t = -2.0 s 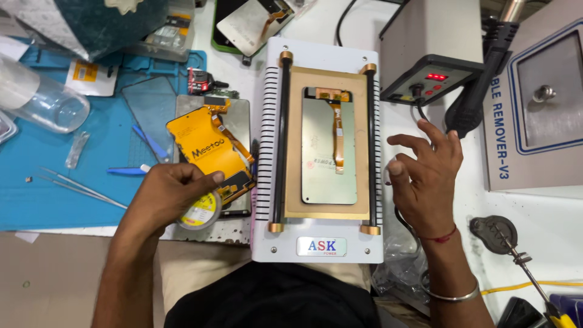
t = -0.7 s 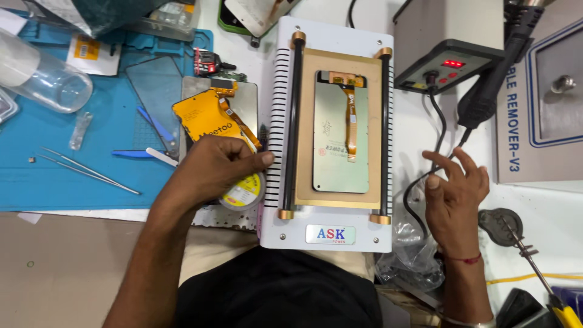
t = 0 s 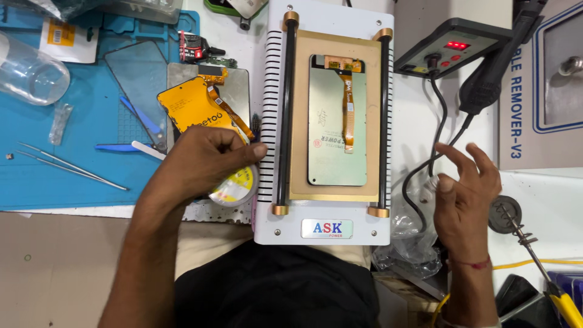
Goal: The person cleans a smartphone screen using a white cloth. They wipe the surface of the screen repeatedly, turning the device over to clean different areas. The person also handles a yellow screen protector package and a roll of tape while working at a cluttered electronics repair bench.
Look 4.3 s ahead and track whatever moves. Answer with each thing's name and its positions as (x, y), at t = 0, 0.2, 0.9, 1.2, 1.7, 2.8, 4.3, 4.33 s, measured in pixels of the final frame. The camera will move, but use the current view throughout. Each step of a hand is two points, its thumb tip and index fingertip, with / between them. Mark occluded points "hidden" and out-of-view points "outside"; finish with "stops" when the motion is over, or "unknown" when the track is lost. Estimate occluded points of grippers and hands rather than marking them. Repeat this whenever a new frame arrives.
round wire spool with yellow label: (234, 184) (201, 194) (215, 184) (183, 190) (217, 192) (185, 210) (189, 209) (189, 207)
left hand: (263, 148)/(235, 171) (225, 160)/(204, 181) (239, 155)/(218, 173) (205, 152)/(196, 171) (243, 161)/(226, 178) (211, 173)/(193, 194) (215, 172)/(199, 191) (216, 170)/(200, 189)
right hand: (443, 176)/(434, 203) (417, 155)/(408, 172) (424, 168)/(412, 176) (406, 164)/(397, 177) (433, 187)/(422, 201) (408, 162)/(402, 172) (411, 180)/(409, 191) (413, 181)/(410, 193)

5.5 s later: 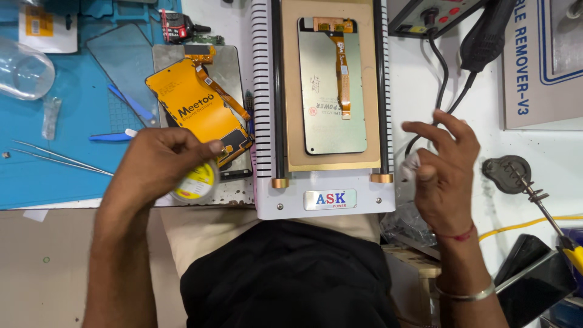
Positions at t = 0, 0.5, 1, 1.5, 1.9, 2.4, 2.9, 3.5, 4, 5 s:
round wire spool with yellow label: (194, 181) (209, 181) (206, 182) (173, 220) (176, 207) (159, 125) (186, 41) (188, 49) (191, 62) (192, 68)
left hand: (218, 150)/(202, 168) (230, 148)/(211, 169) (225, 150)/(205, 169) (190, 183)/(181, 194) (187, 169)/(179, 175) (142, 59)/(148, 82) (219, 9)/(202, 20) (219, 42)/(207, 40) (220, 58)/(209, 53) (221, 63)/(208, 60)
right hand: (418, 164)/(411, 175) (427, 168)/(420, 181) (427, 164)/(420, 179) (439, 204)/(416, 201) (455, 195)/(433, 197) (453, 108)/(430, 111) outside/(439, 58) outside/(417, 60) (480, 2)/(417, 73) (476, 2)/(416, 73)

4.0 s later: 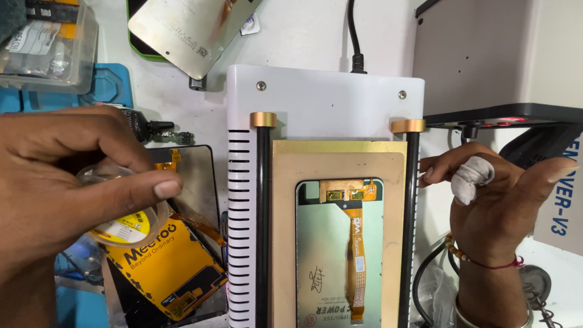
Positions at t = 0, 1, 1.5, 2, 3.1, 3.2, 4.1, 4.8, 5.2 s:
round wire spool with yellow label: (123, 210) (127, 208) (127, 209) (112, 221) (126, 227) (144, 226) (119, 227) (119, 217) (122, 228)
left hand: (173, 184)/(155, 180) (176, 183)/(155, 179) (175, 188)/(155, 179) (161, 199)/(133, 194) (177, 211)/(147, 211) (183, 215)/(155, 212) (168, 187)/(149, 188) (166, 179)/(146, 183) (176, 187)/(156, 191)
right hand: (566, 176)/(442, 188) (560, 172)/(440, 184) (557, 176)/(446, 196) (527, 169)/(451, 198) (519, 174)/(439, 191) (512, 182)/(436, 192) (486, 189)/(429, 183) (478, 185)/(427, 182) (486, 200)/(439, 198)

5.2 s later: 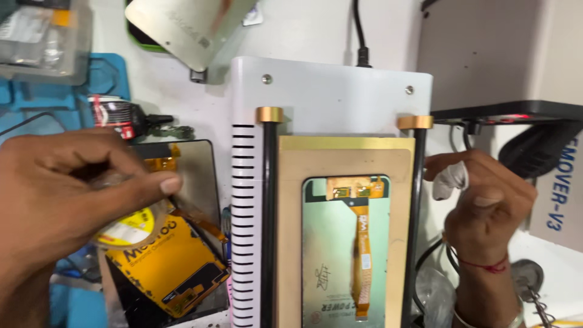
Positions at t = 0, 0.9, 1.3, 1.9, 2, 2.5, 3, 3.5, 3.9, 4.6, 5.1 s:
round wire spool with yellow label: (129, 217) (173, 213) (173, 230) (154, 231) (140, 245) (141, 253) (143, 263) (180, 238) (193, 232) (185, 239) (175, 261)
yellow Meetoo screen panel: (159, 251) (159, 251) (159, 251) (159, 251) (159, 251) (159, 251) (159, 251) (159, 251) (159, 251) (159, 251) (190, 254)
left hand: (182, 176)/(162, 180) (206, 184)/(184, 191) (208, 192)/(185, 201) (206, 188)/(175, 207) (197, 191)/(164, 215) (187, 203)/(145, 229) (190, 214)/(144, 241) (220, 213)/(186, 217) (221, 212)/(183, 208) (222, 209)/(178, 220) (227, 222)/(191, 234)
right hand: (494, 191)/(444, 188) (488, 191)/(435, 192) (491, 200)/(438, 195) (488, 197)/(443, 191) (480, 195)/(442, 190) (464, 188)/(443, 187) (475, 196)/(452, 195) (484, 196)/(447, 194) (481, 200)/(451, 200) (466, 197)/(435, 201) (472, 227)/(449, 213)

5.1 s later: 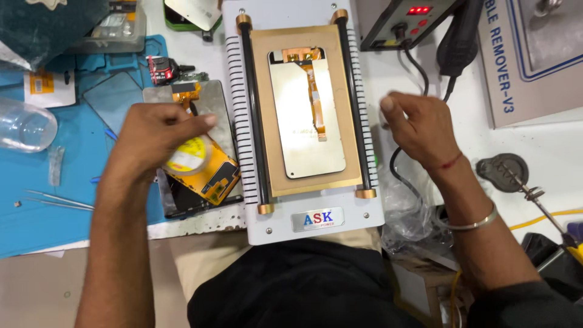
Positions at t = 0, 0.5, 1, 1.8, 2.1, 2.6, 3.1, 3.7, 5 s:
round wire spool with yellow label: (187, 155) (176, 177) (174, 185) (208, 170) (167, 189) (192, 180) (207, 183) (200, 186) (175, 209)
yellow Meetoo screen panel: (199, 164) (184, 161) (180, 159) (155, 159) (171, 161) (175, 160) (170, 159) (169, 157) (178, 156)
left hand: (216, 120)/(196, 138) (202, 138)/(185, 159) (198, 148)/(169, 175) (232, 137)/(203, 160) (194, 152)/(163, 180) (220, 145)/(195, 164) (235, 152)/(209, 173) (226, 155)/(201, 173) (209, 172)/(175, 196)
right hand: (387, 98)/(390, 117) (372, 98)/(381, 118) (374, 107)/(382, 123) (394, 114)/(400, 124) (369, 118)/(376, 119) (387, 129)/(386, 135) (397, 135)/(392, 142) (401, 141)/(390, 145) (384, 142)/(382, 149)

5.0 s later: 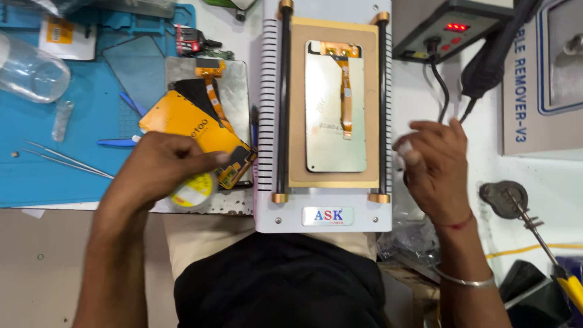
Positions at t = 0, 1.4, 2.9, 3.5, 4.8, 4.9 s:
round wire spool with yellow label: (192, 190) (195, 199) (182, 208) (184, 293) (169, 233) (159, 231)
left hand: (230, 157)/(193, 177) (226, 169)/(199, 189) (204, 174)/(196, 182) (212, 291)/(203, 288) (175, 198)/(170, 203) (162, 195)/(157, 199)
right hand: (412, 151)/(404, 159) (410, 164)/(407, 170) (385, 214)/(416, 190) (356, 205)/(397, 186) (408, 224)/(460, 193) (417, 212)/(465, 174)

